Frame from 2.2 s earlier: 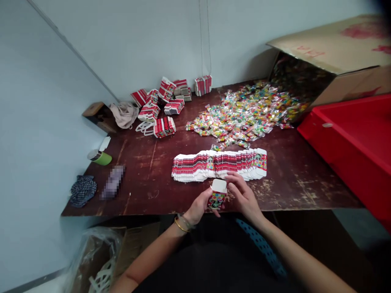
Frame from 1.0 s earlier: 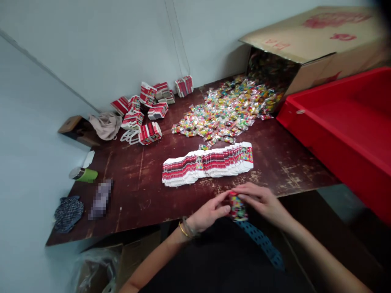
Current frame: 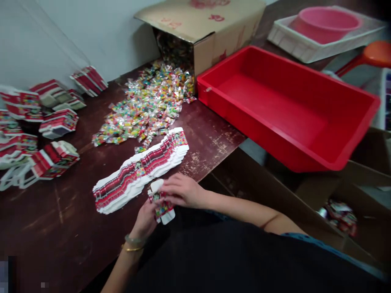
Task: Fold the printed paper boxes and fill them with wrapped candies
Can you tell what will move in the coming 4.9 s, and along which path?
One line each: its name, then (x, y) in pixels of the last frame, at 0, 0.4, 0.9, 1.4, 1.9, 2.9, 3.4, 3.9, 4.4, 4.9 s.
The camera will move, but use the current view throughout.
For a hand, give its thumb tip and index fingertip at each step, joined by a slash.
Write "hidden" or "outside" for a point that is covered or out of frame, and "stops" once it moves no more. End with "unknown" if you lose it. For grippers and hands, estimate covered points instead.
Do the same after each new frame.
colorful printed paper box: (161, 203) (174, 209) (165, 216) (158, 241) (155, 253) (139, 252) (149, 194) (154, 204) (156, 209) (155, 209)
wrapped candy: hidden hidden hidden hidden hidden (173, 124) (192, 130) (186, 202) hidden hidden
left hand: (166, 194)/(167, 186) (179, 208)/(173, 202) (181, 210)/(179, 214) (167, 231)/(171, 227) (164, 229)/(168, 215) (144, 254)/(149, 244) (161, 196)/(163, 184) (166, 205)/(165, 192) (168, 213)/(166, 195) (153, 201)/(167, 198)
right hand: (168, 201)/(163, 195) (167, 209)/(169, 201) (174, 204)/(170, 200) (171, 222)/(172, 219) (161, 234)/(159, 239) (174, 122)/(170, 119) (190, 133)/(191, 133) (192, 200)/(182, 198) (160, 199)/(161, 199) (162, 198)/(161, 194)

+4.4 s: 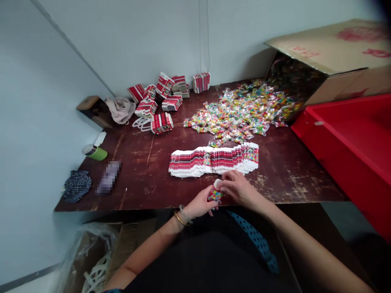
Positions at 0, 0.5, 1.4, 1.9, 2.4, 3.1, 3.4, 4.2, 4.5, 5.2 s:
colorful printed paper box: (215, 194) (218, 193) (223, 194) (304, 227) hidden hidden hidden hidden hidden hidden
colorful printed paper box: (252, 153) (252, 153) (252, 153) (252, 153) (220, 179) (220, 205) (220, 217) (217, 225) (214, 223) (216, 185)
left hand: (221, 204)/(222, 189) (217, 186)/(224, 192) (233, 198)/(236, 195) (236, 193)/(238, 189) (225, 177)/(230, 177) (222, 197)/(218, 187) (221, 214)/(220, 205) (217, 221)/(223, 209) (217, 224)/(219, 199) (222, 191)/(219, 186)
right hand: (222, 189)/(220, 189) (225, 189)/(222, 185) (230, 193)/(223, 186) (261, 169)/(257, 159) (234, 182)/(228, 175) (225, 196)/(225, 189) (227, 203)/(225, 206) (216, 215)/(211, 215) (228, 201)/(220, 197) (264, 161)/(261, 158)

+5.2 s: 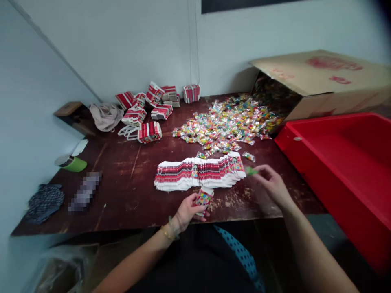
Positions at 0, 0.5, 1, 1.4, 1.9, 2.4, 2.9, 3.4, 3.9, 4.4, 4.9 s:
colorful printed paper box: (203, 200) (206, 212) (203, 213) (203, 213) (227, 225) hidden hidden hidden hidden hidden hidden
colorful printed paper box: (236, 164) (236, 164) (236, 164) (236, 164) (236, 164) (224, 183) (206, 212) (208, 224) (203, 236) (206, 248) (200, 247)
green wrapped candy: (250, 171) (211, 204) hidden hidden hidden hidden hidden hidden hidden hidden hidden
left hand: (208, 209)/(206, 202) (213, 225)/(213, 206) (203, 203)/(211, 210) (207, 209)/(215, 207) (222, 221)/(227, 208) (222, 216)/(225, 213) (217, 212)/(218, 202) (219, 234)/(215, 234) (209, 225)/(204, 220) (207, 246)/(207, 238) (203, 231)/(208, 219)
right hand: (249, 177)/(247, 173) (214, 200)/(213, 201) (210, 207)/(208, 205) (210, 204)/(204, 202) (236, 219)/(228, 213) unknown

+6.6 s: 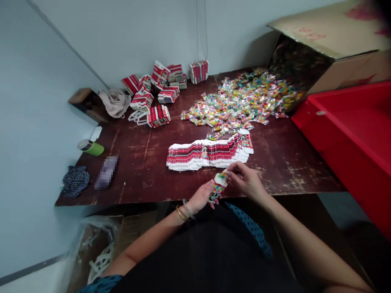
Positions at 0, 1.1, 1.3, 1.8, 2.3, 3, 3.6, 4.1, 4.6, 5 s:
colorful printed paper box: (246, 141) (246, 141) (246, 141) (243, 138) (221, 177) (224, 197) (217, 214) (215, 214) (215, 214) (203, 211)
left hand: (215, 180)/(222, 188) (218, 186)/(223, 185) (222, 190)/(225, 187) (230, 187)/(233, 182) (227, 181)/(229, 179) (229, 195)/(222, 189) (217, 207)/(218, 195) (217, 215)/(221, 198) (217, 216)/(222, 198) (199, 215)/(198, 211)
right hand: (226, 176)/(226, 175) (220, 180)/(213, 178) (223, 186)/(214, 178) (250, 150)/(244, 140) (226, 189)/(221, 181) (227, 190)/(227, 183) (218, 210)/(216, 209) (215, 205)/(212, 206) (222, 218)/(211, 215) (257, 124)/(256, 119)

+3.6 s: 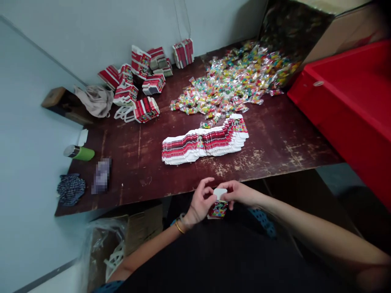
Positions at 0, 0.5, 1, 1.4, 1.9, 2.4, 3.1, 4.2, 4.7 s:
colorful printed paper box: (218, 204) (216, 203) (215, 202) (204, 202) (213, 170) (215, 180) (220, 179) hidden hidden
colorful printed paper box: (239, 125) (239, 125) (239, 125) (239, 125) (239, 125) (239, 125) (239, 125) (237, 124) (210, 167)
wrapped candy: hidden hidden hidden (248, 104) (238, 171) hidden hidden hidden hidden
left hand: (218, 197)/(217, 185) (218, 204)/(220, 186) (219, 205)/(222, 186) (201, 207)/(199, 203) (218, 178)/(218, 171) (227, 185)/(225, 175) (220, 178)/(225, 175) (230, 181)/(234, 175) (218, 165)/(221, 158)
right hand: (219, 199)/(217, 199) (215, 195)/(212, 196) (224, 207)/(212, 205) (251, 106)/(249, 101) (243, 185)/(238, 174) (222, 169)/(221, 171) (220, 178)/(214, 173) (239, 134)/(235, 127) (225, 173)/(216, 167)

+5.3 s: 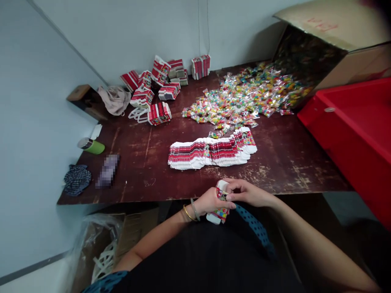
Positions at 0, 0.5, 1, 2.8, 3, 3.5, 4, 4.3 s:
colorful printed paper box: (220, 203) (224, 210) (226, 214) (209, 198) (212, 181) (222, 186) (215, 191) (219, 191)
pink wrapped candy: hidden hidden hidden (280, 118) (266, 151) (229, 172) hidden hidden
left hand: (238, 208)/(229, 202) (221, 208)/(221, 196) (224, 209)/(226, 206) (204, 211)/(209, 204) (216, 188)/(216, 181) (226, 191)/(227, 183) (212, 176)/(225, 186) (219, 183)/(227, 188)
right hand: (225, 200)/(231, 204) (232, 197)/(229, 199) (228, 211)/(224, 209) (271, 120)/(272, 118) (252, 170)/(255, 156) (230, 172)/(229, 167) (221, 185)/(216, 182) (224, 185)/(221, 179)

